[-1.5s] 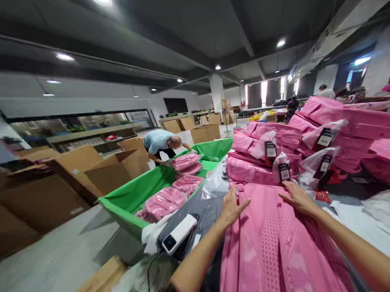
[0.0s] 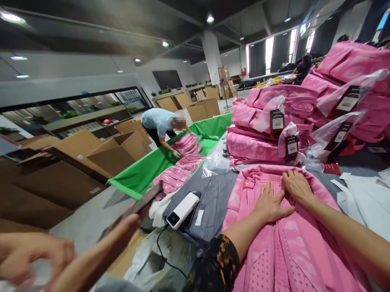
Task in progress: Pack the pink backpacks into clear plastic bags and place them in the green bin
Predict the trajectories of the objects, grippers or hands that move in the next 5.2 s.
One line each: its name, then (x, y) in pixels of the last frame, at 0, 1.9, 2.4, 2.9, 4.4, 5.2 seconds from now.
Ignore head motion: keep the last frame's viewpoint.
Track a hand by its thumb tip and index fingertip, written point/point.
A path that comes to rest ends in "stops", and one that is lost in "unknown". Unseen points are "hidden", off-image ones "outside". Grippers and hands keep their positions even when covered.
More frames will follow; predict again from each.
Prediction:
pink backpack: (280, 235) (282, 226) (278, 217) (292, 232) (283, 214) (284, 220)
left hand: (297, 209)/(286, 187) (297, 198)/(286, 181) unknown
right hand: (281, 177)/(282, 177) (295, 172)/(296, 169) (248, 165)/(249, 162) (263, 202)/(258, 192) (274, 229)/(269, 223) (278, 203)/(274, 190)

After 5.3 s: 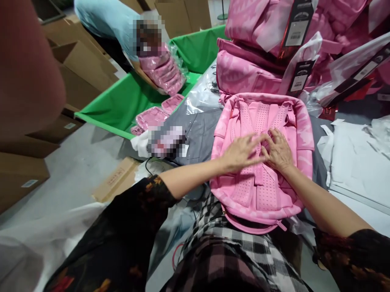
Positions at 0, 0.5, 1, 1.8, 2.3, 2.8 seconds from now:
left hand: (265, 160)/(265, 136) (260, 143)/(252, 122) stops
right hand: (262, 146)/(262, 134) (263, 145)/(262, 133) (270, 130)/(276, 116) (268, 133)/(273, 122) stops

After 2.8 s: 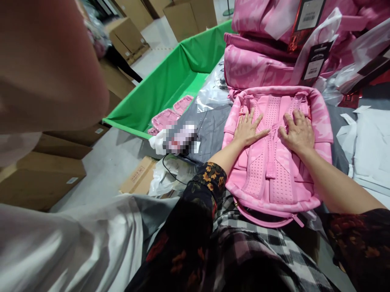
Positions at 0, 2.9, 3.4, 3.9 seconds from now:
pink backpack: (276, 150) (281, 165) stops
clear plastic bag: hidden hidden (233, 149) (219, 176)
left hand: (268, 132)/(260, 115) (282, 153)/(284, 138) (223, 211)/(231, 203) (215, 211)/(173, 219)

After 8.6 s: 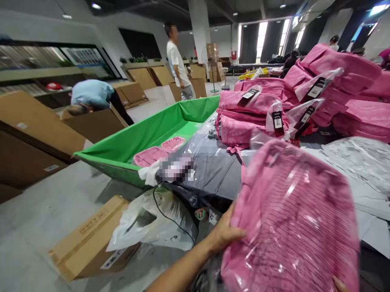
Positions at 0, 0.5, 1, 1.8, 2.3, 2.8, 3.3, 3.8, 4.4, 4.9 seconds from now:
pink backpack: (296, 223) (319, 212) (288, 182) (288, 182) (288, 182) (288, 182) (288, 182) (288, 182) (288, 182) (292, 185)
clear plastic bag: (292, 231) (314, 219) (286, 196) (280, 199) (283, 199) (281, 198) (283, 200) (283, 200) (288, 205) (298, 202)
left hand: (246, 235)/(247, 200) (270, 196)/(271, 177) (234, 221)/(231, 198) (314, 266)/(306, 254) (312, 274)/(301, 259) (318, 278)/(308, 261) (324, 289)/(307, 263) outside/(312, 276) outside (330, 240)/(344, 238)

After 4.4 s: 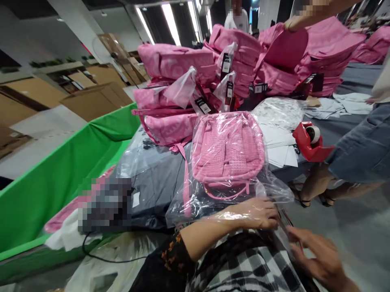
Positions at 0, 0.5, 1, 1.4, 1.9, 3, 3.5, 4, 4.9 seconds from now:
pink backpack: (228, 151) (230, 151) (231, 149) (234, 145) (240, 143) (241, 145) (240, 145) (241, 149) (239, 150)
clear plastic bag: (228, 169) (236, 161) (239, 166) (237, 163) (245, 159) (249, 163) (247, 161) (244, 155) (242, 156)
left hand: (275, 220)/(271, 228) (264, 175)/(271, 169) (282, 170)/(281, 159) (249, 184)/(259, 173) (216, 204)/(212, 198) (205, 207)/(204, 216) (193, 215)/(191, 210) (184, 199)/(195, 199) (240, 183)/(238, 183)
right hand: (293, 238)/(284, 224) (307, 153)/(305, 150) (302, 188)/(299, 182) (291, 208)/(293, 208) (307, 188)/(315, 193) unknown

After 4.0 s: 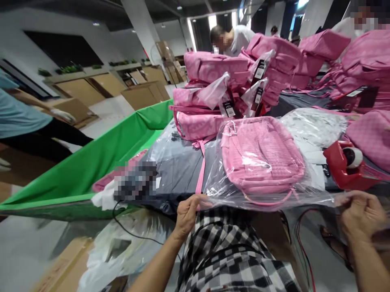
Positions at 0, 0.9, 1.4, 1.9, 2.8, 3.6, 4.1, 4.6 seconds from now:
pink backpack: (261, 159) (259, 160) (255, 159) (253, 159) (256, 159) (255, 159) stops
clear plastic bag: (263, 166) (260, 167) (257, 166) stops
left hand: (197, 196)/(206, 199) (254, 195)/(251, 194) (256, 186)/(252, 193) (256, 185)/(252, 194) (255, 184)/(252, 191) (252, 192)/(249, 191) (231, 183)/(233, 186) (231, 183)/(232, 187)
right hand: (352, 190)/(345, 197) (333, 188)/(325, 194) (313, 179)/(314, 191) (361, 165)/(364, 175) (293, 196)/(305, 199) (269, 198)/(278, 189) (322, 157)/(326, 163) unknown

